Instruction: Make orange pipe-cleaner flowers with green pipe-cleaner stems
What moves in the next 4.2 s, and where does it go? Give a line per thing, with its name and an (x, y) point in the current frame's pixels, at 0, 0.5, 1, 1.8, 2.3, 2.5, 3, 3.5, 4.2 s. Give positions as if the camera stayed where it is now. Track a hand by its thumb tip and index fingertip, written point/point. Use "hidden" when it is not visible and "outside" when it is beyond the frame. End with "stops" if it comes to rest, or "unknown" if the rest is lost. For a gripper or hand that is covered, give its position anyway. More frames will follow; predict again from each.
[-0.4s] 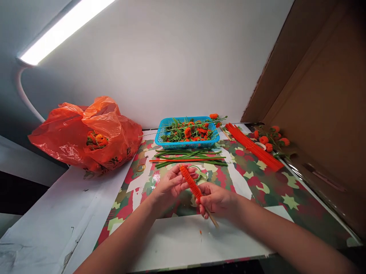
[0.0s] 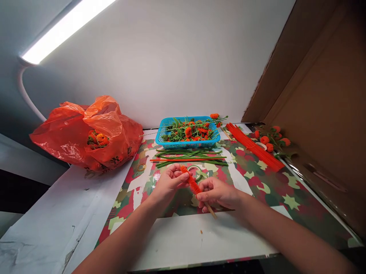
coiled orange pipe cleaner: (192, 183) (195, 182) (199, 187) stops
thin wooden stick: (200, 194) (201, 183) (204, 187) stops
banded bundle of orange pipe cleaners: (254, 148) (254, 148) (249, 144) (255, 123) (190, 185) (194, 180) (202, 186) (204, 193) (206, 208)
small bunch of orange pipe cleaners: hidden hidden hidden hidden hidden hidden (197, 170) (209, 176) (214, 183)
left hand: (191, 174)/(183, 173) (187, 168)/(181, 163) (186, 171)/(185, 169) (190, 173)/(190, 172) (185, 168)/(188, 166) (185, 167)/(187, 165) (193, 175)/(195, 173) (193, 175)/(191, 177) (197, 182)/(194, 185)
right hand: (196, 199)/(200, 198) (203, 186)/(205, 188) (249, 150)/(257, 146) (248, 136)/(246, 138) (201, 183)/(196, 191) (200, 188)/(195, 185) (200, 180)/(194, 180) (201, 172)/(202, 179) (207, 169)/(206, 175)

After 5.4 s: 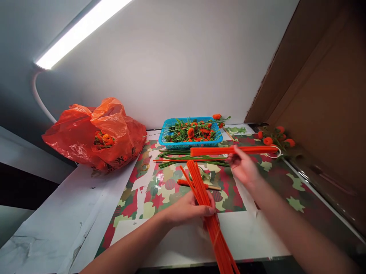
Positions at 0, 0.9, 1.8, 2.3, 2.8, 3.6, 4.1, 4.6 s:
coiled orange pipe cleaner: (187, 183) (187, 183) (187, 183) (187, 183) (187, 183) (187, 183) (187, 183) (194, 186)
banded bundle of orange pipe cleaners: (209, 217) (207, 212) (187, 185) (181, 198) (184, 206) (259, 153) (263, 158) (263, 158)
small bunch of orange pipe cleaners: (234, 150) (198, 157) (194, 156) stops
left hand: (217, 212)/(212, 212) (211, 202)/(206, 201) (183, 166)/(184, 172) (151, 157)/(154, 176) (147, 154)/(151, 175) (160, 153)/(169, 156) (193, 193)/(197, 183) (190, 188)/(191, 185)
right hand: (231, 144)/(234, 147) (205, 154)/(194, 158) (224, 204)/(224, 209) (220, 217)/(216, 218) (213, 221)/(221, 229) (259, 165)/(263, 167) (247, 159)/(249, 158) (208, 179)/(209, 181)

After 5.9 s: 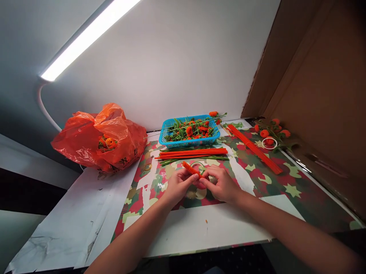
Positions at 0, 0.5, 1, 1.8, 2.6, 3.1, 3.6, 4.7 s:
coiled orange pipe cleaner: (193, 171) (194, 170) (194, 172) (195, 172) (198, 177) (198, 176) (194, 171) (192, 172)
thin wooden stick: (200, 176) (200, 176) (203, 185) (202, 183) (203, 185) (204, 185) (200, 177) (198, 178)
left hand: (201, 175)/(200, 177) (194, 170)/(196, 171) (198, 174)/(196, 178) (198, 174)/(198, 179) (198, 173)/(199, 177) (200, 174)/(200, 178) (193, 170)/(193, 167) (196, 175)/(193, 172)
right hand: (201, 179)/(203, 185) (200, 178)/(203, 183) (198, 177)/(197, 189) (198, 178)/(200, 188) (200, 177)/(199, 187) (200, 178)/(200, 189) stops

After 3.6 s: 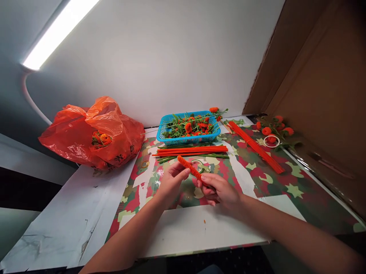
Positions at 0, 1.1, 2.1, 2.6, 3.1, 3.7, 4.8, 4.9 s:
coiled orange pipe cleaner: (192, 170) (190, 170) (190, 175) (190, 175) (194, 178) (188, 176) (186, 163) (185, 164)
thin wooden stick: (198, 177) (195, 177) (185, 173) (186, 173) (189, 172) (185, 176) (188, 169) (187, 169)
left hand: (191, 169)/(192, 165) (194, 174)/(191, 170) (179, 160)/(183, 160) (182, 161)/(186, 161) (195, 171)/(197, 175) (181, 161)/(186, 159) (198, 179)/(199, 170) (198, 179)/(199, 172)
right hand: (200, 176)/(200, 187) (198, 178)/(200, 187) (197, 181)/(196, 191) (197, 180)/(193, 188) (195, 180)/(194, 186) (195, 183)/(193, 192) (197, 177)/(198, 189) (196, 178)/(198, 191)

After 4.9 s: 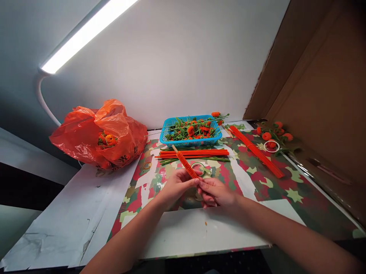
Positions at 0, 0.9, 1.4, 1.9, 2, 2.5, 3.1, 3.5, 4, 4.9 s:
coiled orange pipe cleaner: (188, 166) (150, 154) (151, 155) (155, 158) (167, 161) (177, 167) (175, 169) (178, 172) (178, 173) (193, 173)
thin wooden stick: (191, 170) (199, 163) stops
green pipe cleaner: hidden hidden (197, 153) (244, 131) (235, 144) (237, 168) (230, 170) (216, 173) (205, 172) (213, 165)
left hand: (200, 181)/(201, 175) (172, 153)/(171, 154) (170, 152)/(171, 156) (172, 154)/(172, 153) (183, 160)/(181, 158) (193, 170)/(190, 168) (192, 169)/(190, 169) (196, 173)/(194, 174) (198, 174)/(195, 175) (190, 169)/(191, 167)
right hand: (199, 180)/(200, 193) (216, 159)/(214, 160) (221, 151)/(222, 155) (232, 144)/(231, 148) (226, 150)/(225, 152) (209, 169)/(212, 170) (209, 169)/(210, 171) (203, 174)/(203, 173) (202, 174)/(204, 175) (218, 157)/(215, 157)

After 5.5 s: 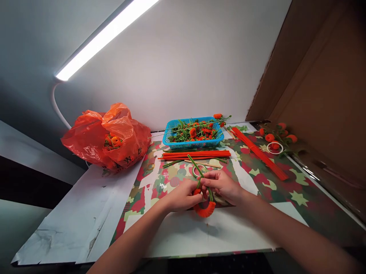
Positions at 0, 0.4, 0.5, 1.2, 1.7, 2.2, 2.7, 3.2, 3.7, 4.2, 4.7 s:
coiled orange pipe cleaner: (204, 212) (203, 177) (201, 177) (183, 174) (176, 175) (184, 178) (204, 186) (202, 182) (201, 182) (202, 183) (202, 186)
green pipe cleaner: (211, 198) (220, 184) (220, 184) (191, 220) (185, 191) (194, 185) (219, 177) (218, 176) (217, 176) (217, 177) (216, 182)
left hand: (203, 196)/(206, 201) (206, 179)/(206, 169) (205, 176)/(204, 167) (191, 171)/(194, 165) (179, 163)/(173, 161) (184, 164)/(182, 161) (202, 177)/(207, 172) (198, 175)/(201, 171) stops
right hand: (202, 180)/(200, 182) (214, 161)/(215, 163) (214, 161)/(214, 164) (218, 159)/(216, 161) (196, 203)/(194, 184) (205, 180)/(206, 182) (220, 160)/(216, 159) (222, 164)/(216, 166) (222, 164)/(216, 167) (222, 166)/(216, 169) (221, 167)/(215, 171)

